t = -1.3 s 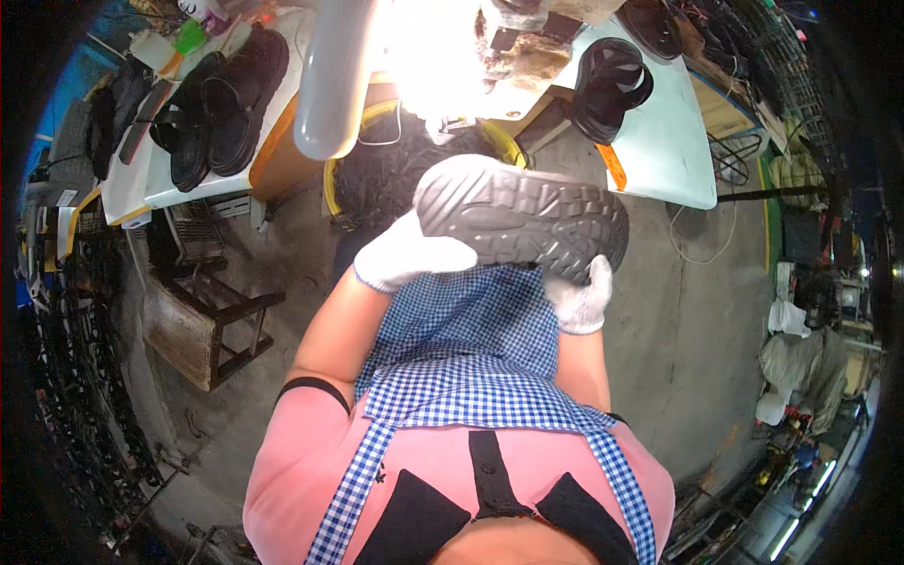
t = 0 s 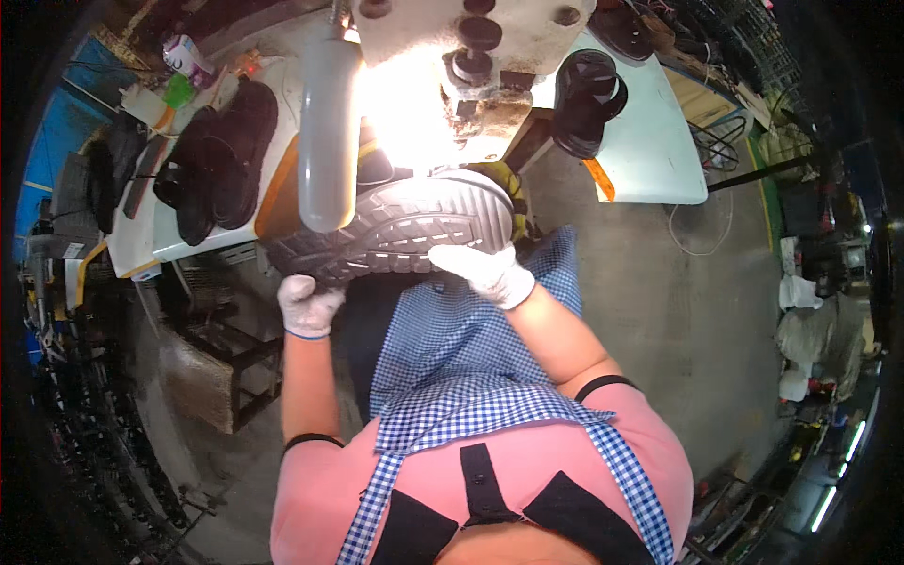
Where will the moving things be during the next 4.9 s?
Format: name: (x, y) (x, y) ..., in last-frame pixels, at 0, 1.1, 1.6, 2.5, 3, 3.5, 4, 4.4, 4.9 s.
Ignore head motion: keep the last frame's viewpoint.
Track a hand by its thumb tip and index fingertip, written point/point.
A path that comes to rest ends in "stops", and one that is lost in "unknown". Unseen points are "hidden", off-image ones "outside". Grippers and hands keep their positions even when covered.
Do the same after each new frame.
black sandal with treaded sole: (393, 226) (441, 239) (455, 215) (470, 214) (382, 222) (437, 203) (476, 209) (506, 238) (621, 178)
left hand: (305, 284)/(315, 224) (390, 218)/(401, 199) (425, 206)/(402, 168) (342, 209)/(345, 187) (271, 222)/(285, 200) (422, 230)/(409, 179) (430, 215)/(428, 182) (442, 246)/(448, 218) (459, 302)/(472, 275)
right hand: (436, 251)/(435, 200) (448, 235)/(469, 181) (472, 197)/(449, 177) (498, 244)/(493, 189) (393, 256)/(393, 203) (447, 237)/(450, 201) (565, 225)/(568, 202) (585, 235)/(586, 220) (603, 243)/(607, 225)

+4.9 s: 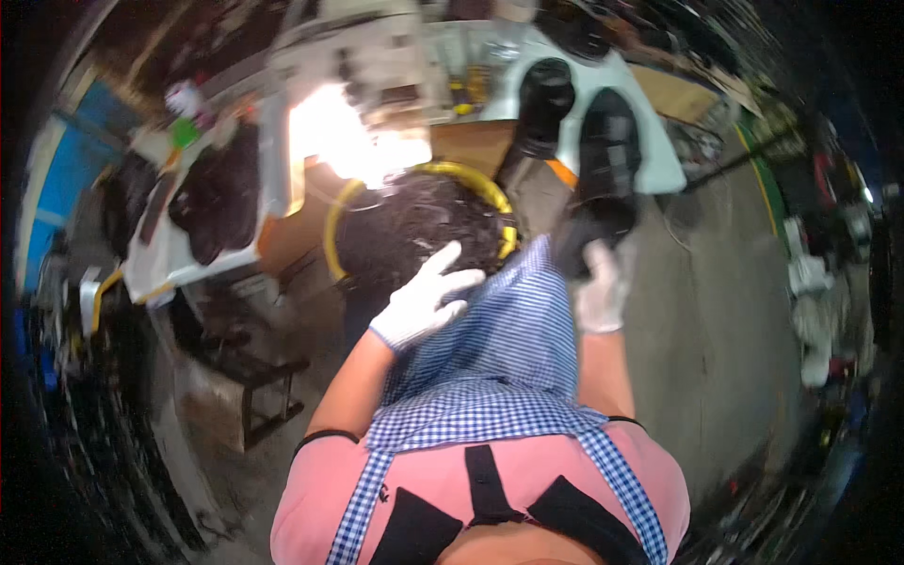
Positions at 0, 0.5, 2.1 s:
black sandal with treaded sole: (602, 177) (596, 110) (305, 319)
black strap sandal: (544, 103) (544, 103) (277, 383)
pair of black sandals: (219, 195) (219, 195) (205, 503)
left hand: (454, 313)/(465, 286) (261, 239)/(240, 230) (198, 504)/(199, 501)
right hand: (590, 243)/(595, 225) (597, 126)/(611, 117) (315, 325)/(336, 315)

